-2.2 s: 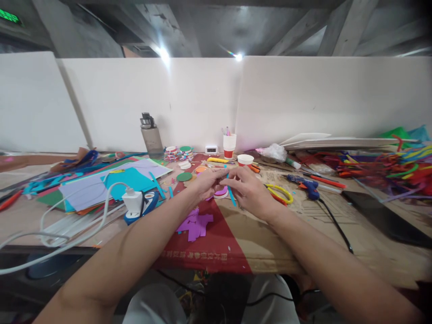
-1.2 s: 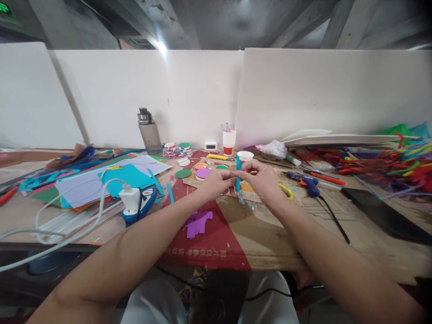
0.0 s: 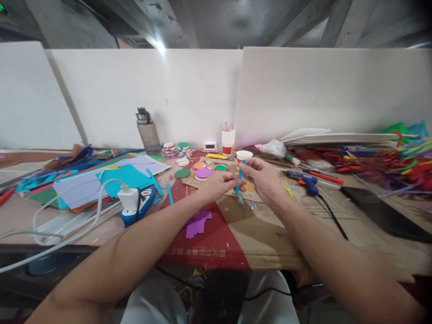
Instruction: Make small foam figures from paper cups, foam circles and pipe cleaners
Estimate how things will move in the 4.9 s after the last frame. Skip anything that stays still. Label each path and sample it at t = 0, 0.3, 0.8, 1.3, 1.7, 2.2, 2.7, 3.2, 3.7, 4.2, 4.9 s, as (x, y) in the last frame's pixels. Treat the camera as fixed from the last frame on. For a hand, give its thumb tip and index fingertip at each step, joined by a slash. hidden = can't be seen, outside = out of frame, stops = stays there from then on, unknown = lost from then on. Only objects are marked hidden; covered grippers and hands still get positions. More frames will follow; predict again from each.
thin blue foam strip: (240, 177) (240, 178) (239, 176) (234, 164) (224, 163) (224, 165) (234, 174) (237, 177) (225, 173) (220, 172) (211, 170)
scissors with red and yellow handles: (273, 191) (273, 191) (273, 191) (273, 191) (273, 191) (273, 191) (273, 191) (273, 191) (273, 191) (256, 185) (219, 166)
left hand: (244, 182)/(244, 191) (244, 181)/(244, 191) (243, 180)/(243, 189) (228, 166)/(227, 173) (221, 156)/(218, 158) (224, 156)/(220, 158) (242, 172)/(238, 175) (243, 176)/(241, 177) (227, 165)/(226, 166) (222, 162)/(221, 163) (214, 159)/(213, 162)
right hand: (238, 166)/(242, 168) (239, 166)/(244, 168) (241, 164)/(247, 166) (244, 161)/(248, 165) (235, 173)/(238, 176) (231, 181)/(234, 182) (235, 169)/(236, 169) (239, 169)/(241, 173) (242, 172)/(242, 174) (271, 192)/(265, 186) (229, 175)/(235, 181)

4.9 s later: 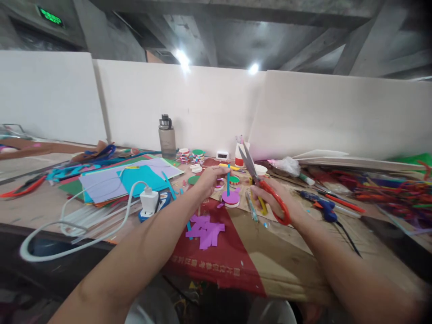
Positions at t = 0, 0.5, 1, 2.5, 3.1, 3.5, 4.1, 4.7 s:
thin blue foam strip: (228, 180) (226, 182) (225, 182) (227, 186) (229, 184) (231, 182) (241, 192) (244, 195)
scissors with red and yellow handles: (260, 184) (263, 195) (263, 195) (264, 196) (267, 193) (269, 201) (282, 209) (282, 209)
left hand: (233, 170)/(230, 173) (230, 170)/(227, 170) (231, 171)/(229, 171) (236, 177)/(231, 177) (236, 173)/(231, 176) (238, 172)/(234, 176) (249, 182)/(245, 184) (252, 187)/(245, 188)
right hand: (249, 189)/(253, 195) (259, 198)/(264, 216) (259, 200)/(261, 214) (255, 199)/(249, 205) (255, 194)/(260, 206) (268, 202)/(272, 201) (261, 191)/(260, 187) (249, 201)/(239, 201)

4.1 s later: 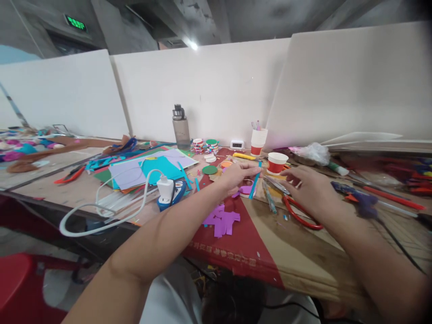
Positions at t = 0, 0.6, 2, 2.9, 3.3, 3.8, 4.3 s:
thin blue foam strip: (256, 181) (259, 184) (277, 169) (271, 171) (267, 169) (270, 170) (273, 173)
left hand: (266, 170)/(261, 172) (269, 175)/(261, 176) (262, 162)/(260, 165) (274, 170)/(264, 177) (275, 174)/(263, 179) (275, 178)/(267, 182) (274, 180)/(268, 183)
right hand: (280, 180)/(279, 176) (265, 190)/(254, 190) (280, 167)/(285, 171) (272, 179)/(270, 181) (269, 182)/(268, 184) (273, 177)/(276, 180) (273, 176)/(275, 181)

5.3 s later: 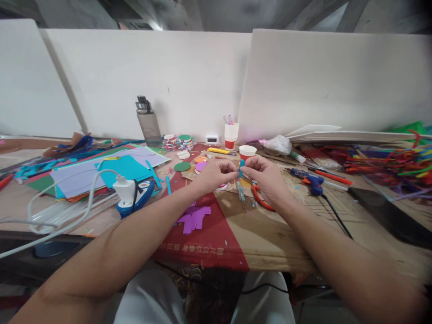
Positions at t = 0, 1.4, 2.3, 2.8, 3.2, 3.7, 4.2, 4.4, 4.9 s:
left hand: (241, 176)/(237, 177) (244, 171)/(240, 176) (243, 177)/(238, 178) (240, 174)/(234, 174) (237, 175)/(234, 174) (237, 174)/(233, 174) (233, 166)/(229, 168) (235, 167)/(231, 169) (239, 167)/(232, 169)
right hand: (240, 169)/(246, 168) (240, 169)/(242, 162) (240, 170)/(239, 167) (240, 172)/(240, 166) (237, 172)/(240, 165) (238, 171)/(240, 169) (239, 169)/(239, 170) (245, 161)/(241, 173) (237, 172)/(239, 180)

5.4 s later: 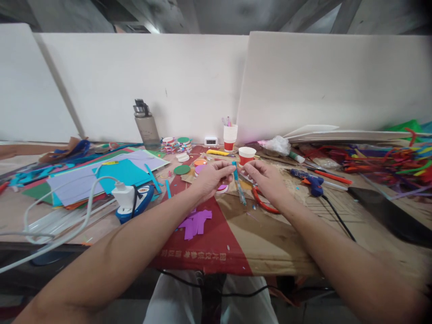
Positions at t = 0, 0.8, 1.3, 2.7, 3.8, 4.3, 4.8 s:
thin blue foam strip: (236, 171) (242, 177) (230, 164) (219, 159) stops
left hand: (240, 168)/(236, 172) (246, 180)/(244, 180) (233, 168)/(232, 170) (221, 163)/(222, 163) stops
right hand: (245, 165)/(243, 174) (242, 172)/(244, 177) (260, 188)/(260, 185) (250, 192)/(257, 198) (250, 193)/(259, 199) unknown

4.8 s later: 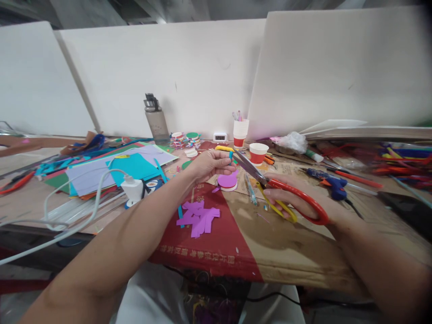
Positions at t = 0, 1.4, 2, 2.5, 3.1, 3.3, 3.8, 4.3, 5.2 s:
thin blue foam strip: (231, 157) (233, 160) (228, 152) (233, 152) (249, 166) (250, 168) (249, 168) (253, 170) (253, 171)
scissors with red and yellow handles: (270, 184) (270, 186) (278, 176) (280, 166) (265, 167) (266, 167) (267, 165) (267, 169) (267, 170)
left hand: (233, 161)/(233, 161) (238, 166)/(233, 166) (234, 154)/(229, 157) (240, 154)/(230, 159) (255, 169)/(247, 174) (256, 170)/(249, 173) (256, 168)/(247, 173) (259, 171)/(249, 176) (258, 177)/(252, 178)
right hand: (264, 194)/(266, 196) (262, 192)/(275, 204) (271, 179)/(267, 176) (268, 178)/(269, 160) (251, 177)/(257, 170) (252, 176)/(255, 170) (253, 176)/(259, 170) (251, 178)/(257, 170) (251, 182)/(257, 173)

